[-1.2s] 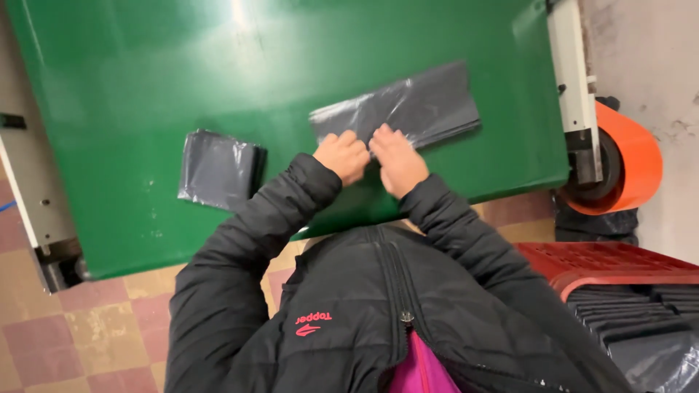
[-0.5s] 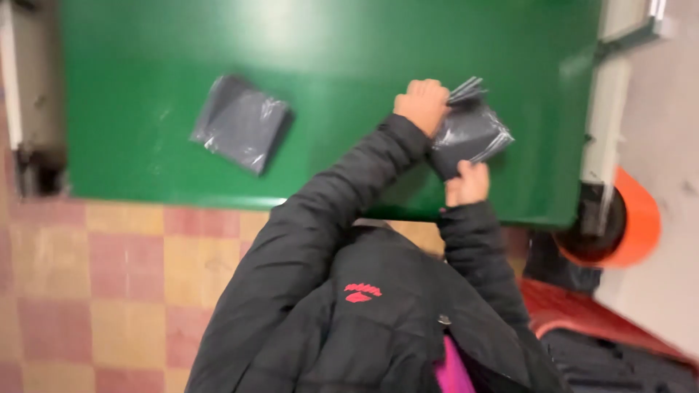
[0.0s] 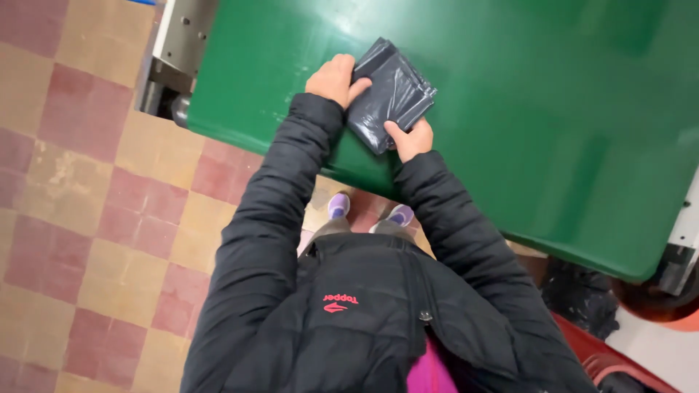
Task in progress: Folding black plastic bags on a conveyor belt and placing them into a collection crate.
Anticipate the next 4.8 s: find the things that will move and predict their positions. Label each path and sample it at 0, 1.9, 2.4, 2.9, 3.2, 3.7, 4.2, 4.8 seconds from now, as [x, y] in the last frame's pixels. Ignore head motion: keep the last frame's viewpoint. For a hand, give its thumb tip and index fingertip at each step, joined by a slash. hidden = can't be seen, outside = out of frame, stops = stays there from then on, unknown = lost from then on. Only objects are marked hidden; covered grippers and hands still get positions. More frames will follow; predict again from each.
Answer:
black plastic bag: hidden [442, 45] [442, 45] [300, 58] [309, 80] [365, 64] [383, 54] [380, 56]
left hand: [367, 83]/[350, 69] [494, 268]/[477, 269] [384, 228]/[381, 191] [330, 183]/[330, 162] [291, 175]/[299, 162] [323, 46]/[320, 38] [330, 21]/[324, 16] [321, 30]/[364, 50]

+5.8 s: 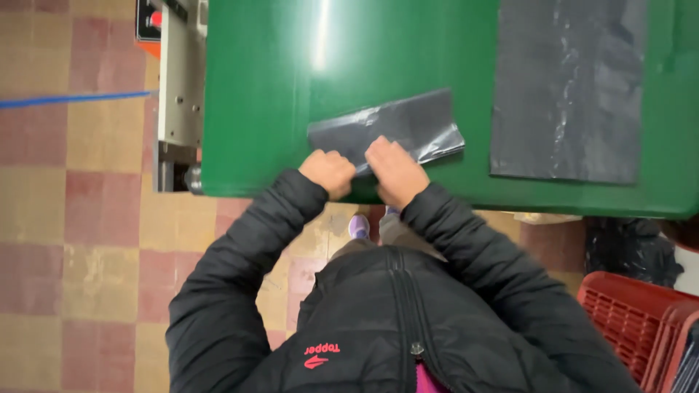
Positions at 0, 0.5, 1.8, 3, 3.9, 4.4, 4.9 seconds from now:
black plastic bag: [387, 131] [409, 133] [342, 126] stops
black plastic bag: [570, 79] [570, 79] [531, 63] [511, 96] [499, 103] [522, 103] [536, 78]
left hand: [345, 180]/[341, 177] [377, 126]/[364, 131] [482, 52]/[479, 50] [415, 45]/[453, 61] [491, 100]/[480, 115] [508, 97]/[497, 82] [516, 86]/[509, 72]
right hand: [383, 180]/[370, 154] [423, 156]/[417, 150] [677, 62]/[618, 79] [580, 103]/[576, 94] [487, 146]/[481, 137] [530, 120]/[519, 116] [537, 101]/[550, 82]

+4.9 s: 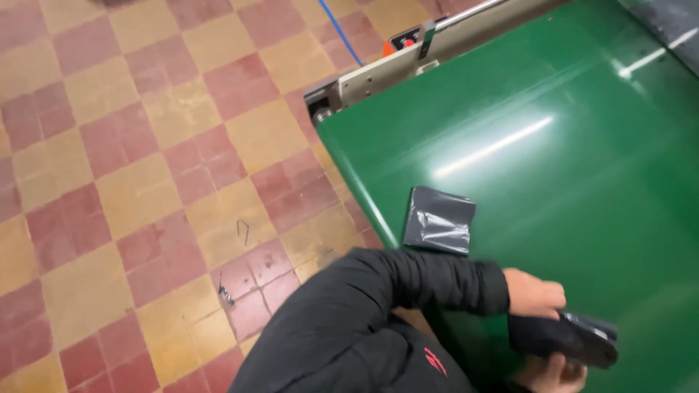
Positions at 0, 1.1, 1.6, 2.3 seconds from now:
black plastic bag: [565, 337] [487, 273] [507, 368] [511, 362]
left hand: [558, 319]/[562, 307] [504, 254]/[507, 236] [464, 90]/[465, 57] [497, 161]/[506, 135]
right hand: [547, 352]/[569, 352] [497, 279]/[508, 270] [519, 385]/[524, 384] [523, 381]/[525, 377]

